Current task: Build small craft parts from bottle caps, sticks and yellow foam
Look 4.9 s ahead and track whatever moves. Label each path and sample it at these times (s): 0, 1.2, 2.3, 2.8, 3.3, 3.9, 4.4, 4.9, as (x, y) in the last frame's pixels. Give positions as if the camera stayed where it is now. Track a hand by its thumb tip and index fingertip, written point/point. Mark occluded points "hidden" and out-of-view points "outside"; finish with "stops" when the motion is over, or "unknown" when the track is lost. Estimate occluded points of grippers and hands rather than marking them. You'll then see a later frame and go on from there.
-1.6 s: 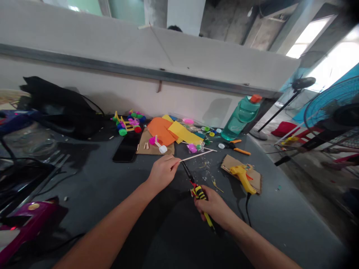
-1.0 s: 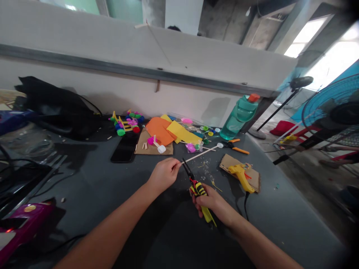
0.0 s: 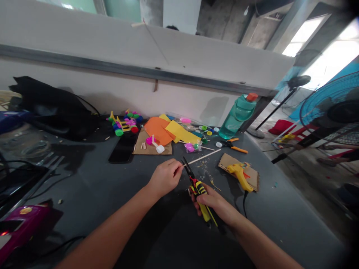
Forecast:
yellow and black snips: (198, 188) (198, 182) stops
right hand: (197, 200)/(193, 193) (196, 192)/(193, 184) (196, 190)/(193, 184) (196, 191)/(193, 184) (194, 191)/(193, 186) (195, 189)/(193, 182) (196, 189)/(193, 182) (194, 191)/(192, 184)

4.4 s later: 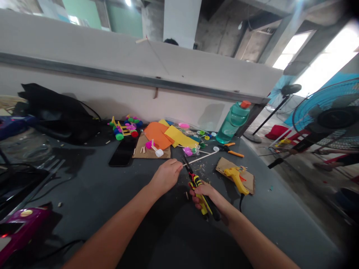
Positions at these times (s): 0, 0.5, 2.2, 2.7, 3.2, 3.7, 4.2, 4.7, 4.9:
yellow and black snips: (196, 182) (195, 185) hidden (204, 182) (214, 175) (201, 178) (197, 182) stops
long thin stick: (201, 158) (199, 160) (194, 158) (210, 156) stops
short stick piece: hidden hidden hidden (185, 165) (177, 165) (180, 165) (178, 165) stops

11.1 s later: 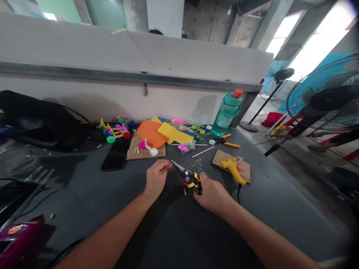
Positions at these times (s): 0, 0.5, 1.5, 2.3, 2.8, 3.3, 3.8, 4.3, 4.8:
yellow and black snips: (191, 179) (193, 178) (191, 178) (192, 180) (192, 180) (196, 174) stops
left hand: (170, 165)/(173, 166) (171, 163)/(174, 163) (173, 164)/(175, 165) (173, 165)/(172, 165) (172, 166)/(172, 166) (169, 163)/(171, 154) (170, 162)/(171, 160) (168, 160)/(165, 160) (170, 162)/(168, 160)
right hand: (196, 192)/(199, 183) (195, 188)/(200, 182) (194, 188)/(198, 182) (194, 192)/(199, 183) (196, 191)/(199, 184) (196, 185)/(203, 180) stops

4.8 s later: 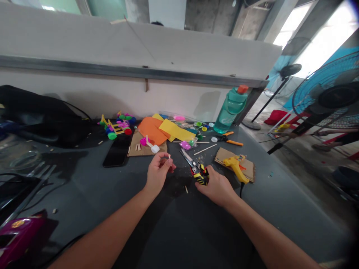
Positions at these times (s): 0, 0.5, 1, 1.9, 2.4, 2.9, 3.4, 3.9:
short stick piece: (169, 158) (170, 161) (176, 161) (193, 177) (191, 177) (193, 173) (190, 177) (177, 169)
left hand: (172, 159)/(170, 157) (171, 158)/(172, 157) (177, 162)/(175, 163) (190, 178)/(189, 180) (189, 178)/(188, 180) (182, 170)/(179, 180) (187, 179)/(189, 180) (174, 169)/(172, 174)
right hand: (198, 182)/(205, 176) (198, 184)/(204, 176) (200, 178)/(207, 165) (198, 175)/(197, 180) (195, 178)/(192, 175) (199, 172)/(199, 175) (193, 176)/(191, 176) (194, 179)/(189, 175)

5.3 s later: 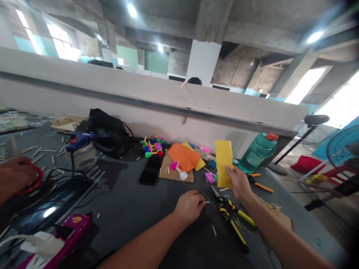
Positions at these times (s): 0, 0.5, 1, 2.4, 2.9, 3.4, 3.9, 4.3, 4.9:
yellow foam sheet: (224, 163) (228, 204) (217, 218) (219, 205) (209, 205) (225, 202) (234, 205) (220, 250) (237, 223)
left hand: (203, 203)/(204, 205) (205, 205)/(207, 201) (221, 210)/(221, 216) (221, 212)/(218, 232) (217, 206)/(214, 211) (205, 191)/(204, 199) (201, 183)/(199, 197) (235, 221)/(231, 218) (226, 218)/(218, 227)
right hand: (225, 166)/(222, 167) (230, 206)/(225, 202) (219, 218)/(221, 222) (226, 225)/(218, 212) (229, 236)/(222, 222) (253, 214)/(249, 211) (255, 198)/(252, 202) (229, 221)/(227, 228) (247, 210)/(244, 215)

